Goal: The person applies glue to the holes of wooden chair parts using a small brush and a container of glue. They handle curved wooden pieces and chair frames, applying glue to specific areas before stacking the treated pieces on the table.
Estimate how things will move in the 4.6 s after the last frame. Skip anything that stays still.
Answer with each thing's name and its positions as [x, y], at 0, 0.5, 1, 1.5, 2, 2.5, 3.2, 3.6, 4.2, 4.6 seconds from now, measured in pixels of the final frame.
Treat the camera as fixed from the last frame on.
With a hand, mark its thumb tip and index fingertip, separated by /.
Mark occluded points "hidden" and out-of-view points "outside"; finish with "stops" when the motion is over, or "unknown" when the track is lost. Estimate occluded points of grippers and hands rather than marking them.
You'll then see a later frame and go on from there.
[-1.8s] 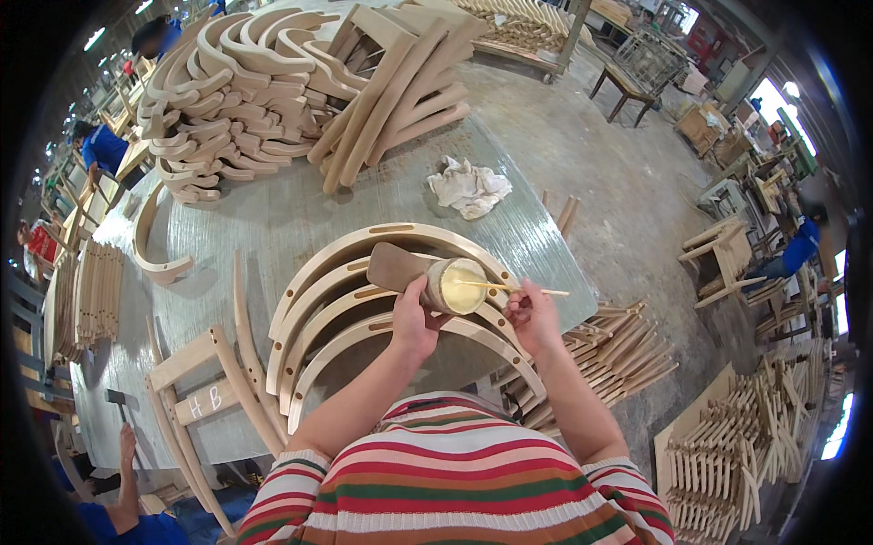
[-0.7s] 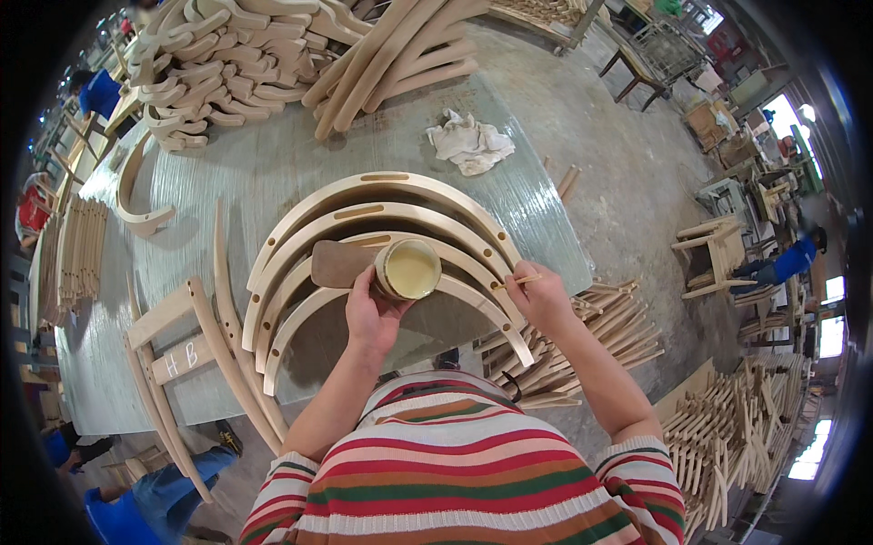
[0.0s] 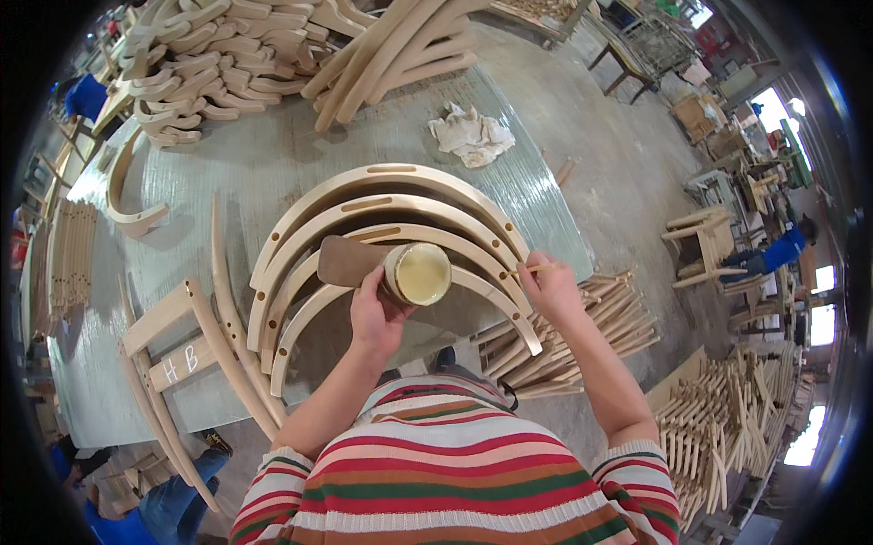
glue jar with flat brown paddle base: [408, 272] [424, 291] [459, 301] [469, 297] [432, 306] [405, 319] [411, 316] [417, 313] [399, 320] [378, 301]
thin wooden glue brush: [533, 270] [549, 275] [548, 274] [534, 282] [574, 283] [544, 322] [541, 314] [542, 314] [558, 286] [465, 265]
left hand: [376, 270]/[394, 259] [392, 295]/[402, 282] [431, 305]/[436, 291] [443, 300]/[452, 289] [405, 314]/[416, 297] [378, 332]/[390, 314] [385, 329]/[394, 310] [391, 322]/[399, 306] [370, 327]/[379, 311] [344, 307]/[356, 291]
right hand: [520, 267]/[533, 271] [539, 280]/[543, 277] [550, 266]/[549, 268] [545, 269]/[545, 281] [566, 281]/[571, 283] [533, 320]/[544, 319] [535, 314]/[548, 315] [538, 312]/[549, 313] [560, 286]/[563, 286] [449, 263]/[459, 269]

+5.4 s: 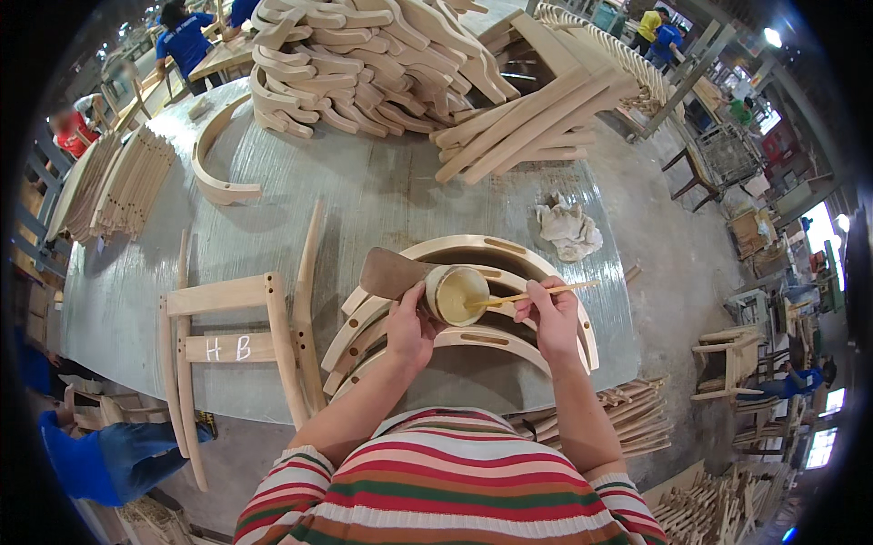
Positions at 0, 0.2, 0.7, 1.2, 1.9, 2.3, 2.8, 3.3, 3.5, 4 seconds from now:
glue jar with flat brown paddle base: [447, 292] [445, 282] [474, 255] [473, 245] [419, 258] [417, 261] [415, 263] [419, 266] [418, 268] [418, 277]
thin wooden glue brush: [533, 296] [527, 289] [544, 277] [560, 269] [550, 263] [552, 258] [536, 251] [527, 253] [554, 256] [553, 255]
left hand: [417, 286]/[429, 278] [419, 275]/[433, 269] [446, 248]/[462, 245] [446, 237]/[460, 234] [394, 255]/[412, 247] [390, 260]/[408, 251] [387, 263]/[406, 253] [390, 264]/[409, 256] [391, 264]/[410, 256] [389, 273]/[408, 265]
right hand: [533, 285]/[534, 294] [543, 286]/[543, 286] [557, 271]/[554, 285] [565, 264]/[567, 269] [540, 259]/[544, 261] [542, 257]/[546, 256] [530, 249]/[532, 250] [526, 258]/[526, 254] [552, 258]/[553, 257] [545, 257]/[548, 254]

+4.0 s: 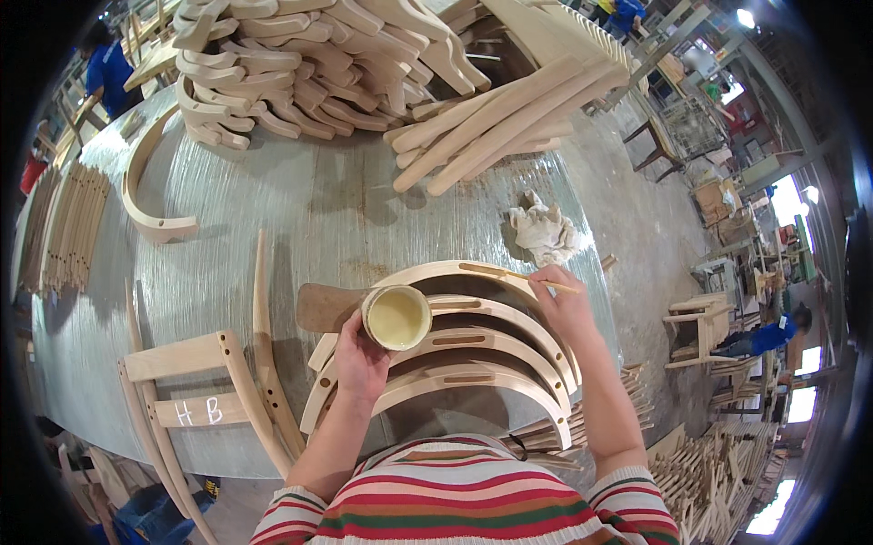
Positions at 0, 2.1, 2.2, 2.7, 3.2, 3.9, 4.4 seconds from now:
glue jar with flat brown paddle base: [389, 316] [396, 380] [396, 380] [404, 357] [411, 340] [413, 332] [402, 342]
thin wooden glue brush: [542, 281] [543, 280] [540, 281] [520, 276] [541, 255] [550, 251] [535, 279]
left hand: [355, 316]/[376, 303] [365, 376]/[391, 365] [364, 375]/[391, 364] [378, 358]/[398, 348] [388, 339]/[408, 326] [387, 334]/[408, 321] [379, 343]/[400, 329]
right hand: [532, 283]/[535, 279] [532, 279]/[536, 279] [526, 280]/[531, 279] [514, 276]/[519, 279] [539, 256]/[544, 260] [543, 250]/[548, 249] [538, 280]/[538, 277]

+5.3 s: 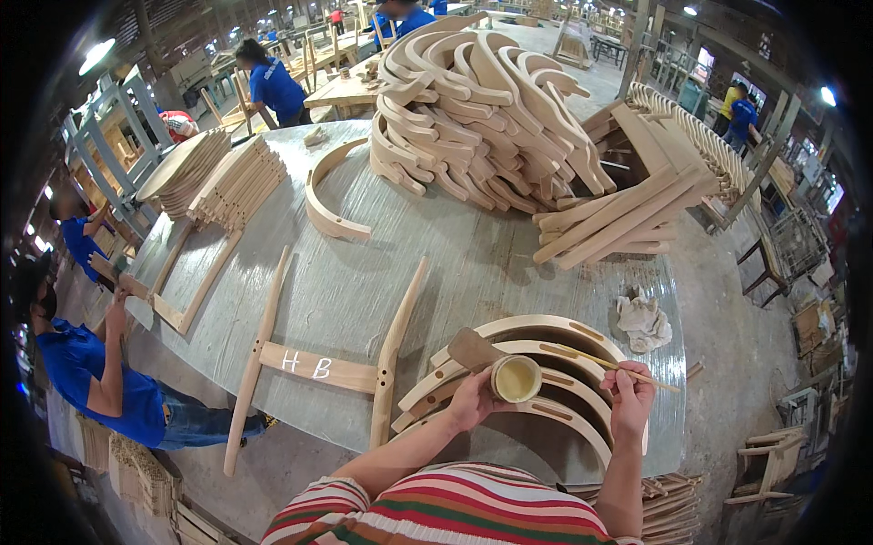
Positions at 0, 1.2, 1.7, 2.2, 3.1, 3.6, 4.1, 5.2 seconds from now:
glue jar with flat brown paddle base: [507, 375] [519, 374] [527, 368] [530, 353] [497, 340] [489, 343] [481, 341] [491, 339]
thin wooden glue brush: [618, 368] [604, 382] [599, 379] [600, 374] [596, 367] [590, 363] [597, 360] [605, 378]
left hand: [490, 369]/[510, 363] [498, 365]/[505, 359] [504, 358]/[511, 353] [508, 347]/[517, 341] [469, 337]/[488, 331] [461, 339]/[481, 334] [456, 337]/[475, 331] [461, 329]/[482, 324]
right hand: [623, 370]/[623, 366] [591, 378]/[592, 380] [599, 371]/[596, 376] [608, 376]/[610, 374] [586, 362]/[590, 364] [582, 361]/[586, 361] [588, 357]/[593, 360] [595, 374]/[600, 370]

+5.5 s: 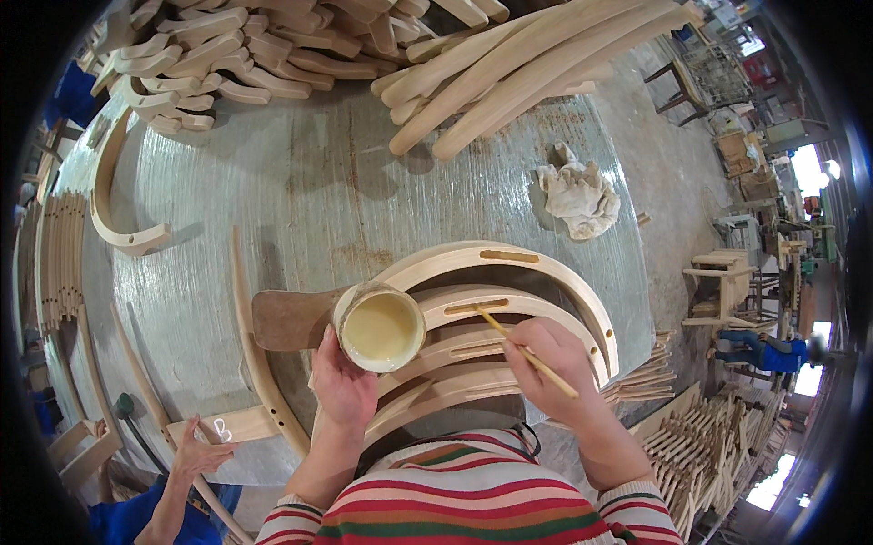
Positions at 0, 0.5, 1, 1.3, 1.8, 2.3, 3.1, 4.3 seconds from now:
glue jar with flat brown paddle base: [371, 326] [356, 351] [345, 383] [360, 373] [426, 367] [423, 344] [400, 344] [388, 387]
thin wooden glue brush: [527, 352] [506, 338] [554, 319] [558, 357] [548, 362] [533, 352] [551, 339] [517, 384]
left hand: [323, 333]/[348, 309] [311, 365]/[328, 341] [309, 400]/[324, 375] [323, 388]/[334, 366] [387, 373]/[396, 351] [388, 354]/[397, 337] [366, 352]/[386, 334] [353, 391]/[372, 374]
right hand: [511, 350]/[518, 346] [488, 337]/[496, 339] [545, 322]/[548, 319] [553, 356]/[549, 355] [538, 361]/[533, 360] [551, 347]/[551, 347] [556, 330]/[553, 337] [509, 381]/[513, 380]

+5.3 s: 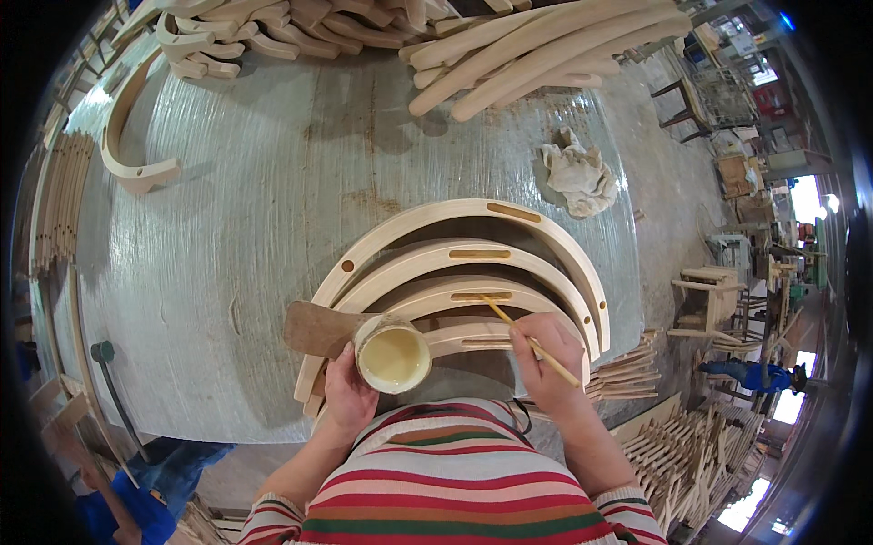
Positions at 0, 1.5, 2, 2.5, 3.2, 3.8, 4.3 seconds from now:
glue jar with flat brown paddle base: [385, 352] [389, 333] [389, 330] [390, 332] [393, 331] [433, 333] [443, 342]
thin wooden glue brush: [531, 341] [557, 325] [542, 316] [510, 334] [560, 322] [541, 345] [530, 354]
left hand: [343, 346]/[369, 331] [351, 335]/[371, 321] [351, 333]/[370, 319] [352, 334]/[371, 318] [357, 332]/[373, 316] [394, 332]/[405, 313] [412, 340]/[422, 325]
right hand: [517, 333]/[522, 333] [547, 324]/[546, 318] [532, 314]/[533, 314] [501, 333]/[495, 329] [550, 326]/[540, 321] [549, 342]/[539, 340] [552, 348]/[544, 356]

